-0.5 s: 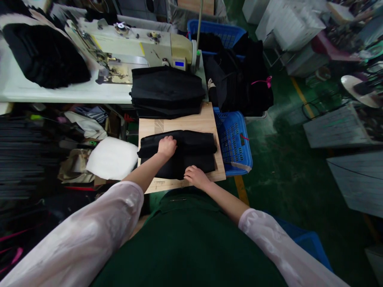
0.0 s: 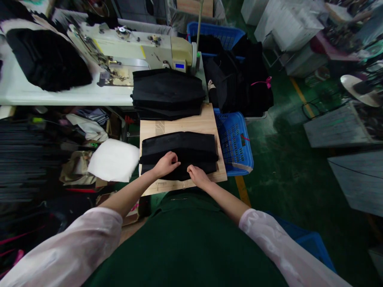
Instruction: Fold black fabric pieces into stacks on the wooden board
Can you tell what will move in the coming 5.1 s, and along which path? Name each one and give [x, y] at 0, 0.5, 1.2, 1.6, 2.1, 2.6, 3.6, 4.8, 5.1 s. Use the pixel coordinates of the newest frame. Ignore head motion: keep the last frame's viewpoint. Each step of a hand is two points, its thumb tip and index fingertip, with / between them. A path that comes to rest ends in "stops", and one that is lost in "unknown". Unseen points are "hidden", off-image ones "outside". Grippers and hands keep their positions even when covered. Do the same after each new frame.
left hand: [179, 162]/[177, 161] [176, 168]/[177, 168] [179, 173]/[177, 173] [174, 164]/[179, 162] [174, 152]/[173, 151] [178, 174]/[179, 174] [177, 170]/[178, 172] [178, 162]/[177, 163] [177, 176]/[179, 176]
right hand: [190, 172]/[186, 172] [183, 182]/[182, 181] [186, 172]/[186, 172] [185, 180]/[184, 179] [186, 179]/[187, 179] [187, 173]/[186, 174] [187, 172]/[184, 172] [186, 177]/[186, 178] [186, 175]/[187, 178]

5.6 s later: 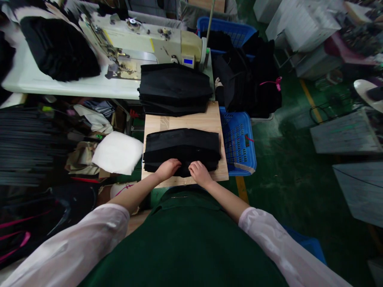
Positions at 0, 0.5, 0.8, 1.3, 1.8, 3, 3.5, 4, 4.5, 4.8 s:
left hand: [179, 166]/[182, 168] [179, 165]/[181, 166] [181, 166]/[182, 166] [181, 146]/[180, 147] [183, 160]/[178, 162] [176, 164]/[178, 165] [179, 169]/[180, 169] [177, 152]/[180, 151] [183, 167]/[181, 165] [179, 170]/[180, 172]
right hand: [189, 170]/[188, 170] [188, 170]/[188, 171] [188, 166]/[187, 167] [185, 179]/[184, 176] [186, 170]/[185, 171] [186, 173]/[185, 175] [189, 169]/[185, 169] [187, 177]/[186, 175] [187, 171]/[186, 174] [188, 170]/[187, 173]

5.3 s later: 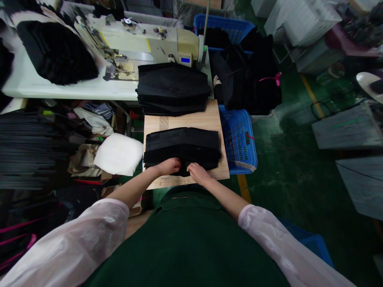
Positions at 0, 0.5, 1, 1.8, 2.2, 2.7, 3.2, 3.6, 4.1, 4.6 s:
left hand: [177, 169]/[179, 172] [179, 164]/[182, 165] [180, 167]/[182, 166] [179, 149]/[175, 148] [178, 153]/[177, 151] [180, 168]/[179, 170] [179, 165]/[180, 167] [178, 164]/[179, 165] [180, 169]/[181, 168] [179, 154]/[182, 154]
right hand: [191, 172]/[187, 172] [187, 175]/[187, 172] [187, 168]/[187, 168] [186, 165]/[185, 163] [188, 163]/[186, 162] [188, 167]/[186, 167] [190, 171]/[187, 168] [190, 172]/[188, 172] [190, 167]/[189, 169] [188, 175]/[187, 171]

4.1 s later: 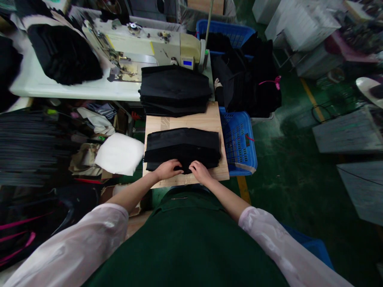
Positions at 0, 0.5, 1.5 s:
left hand: [180, 169]/[181, 169] [180, 154]/[182, 154] [178, 166]/[180, 167]
right hand: [190, 167]/[189, 170] [188, 175]/[187, 171] [190, 166]/[188, 166]

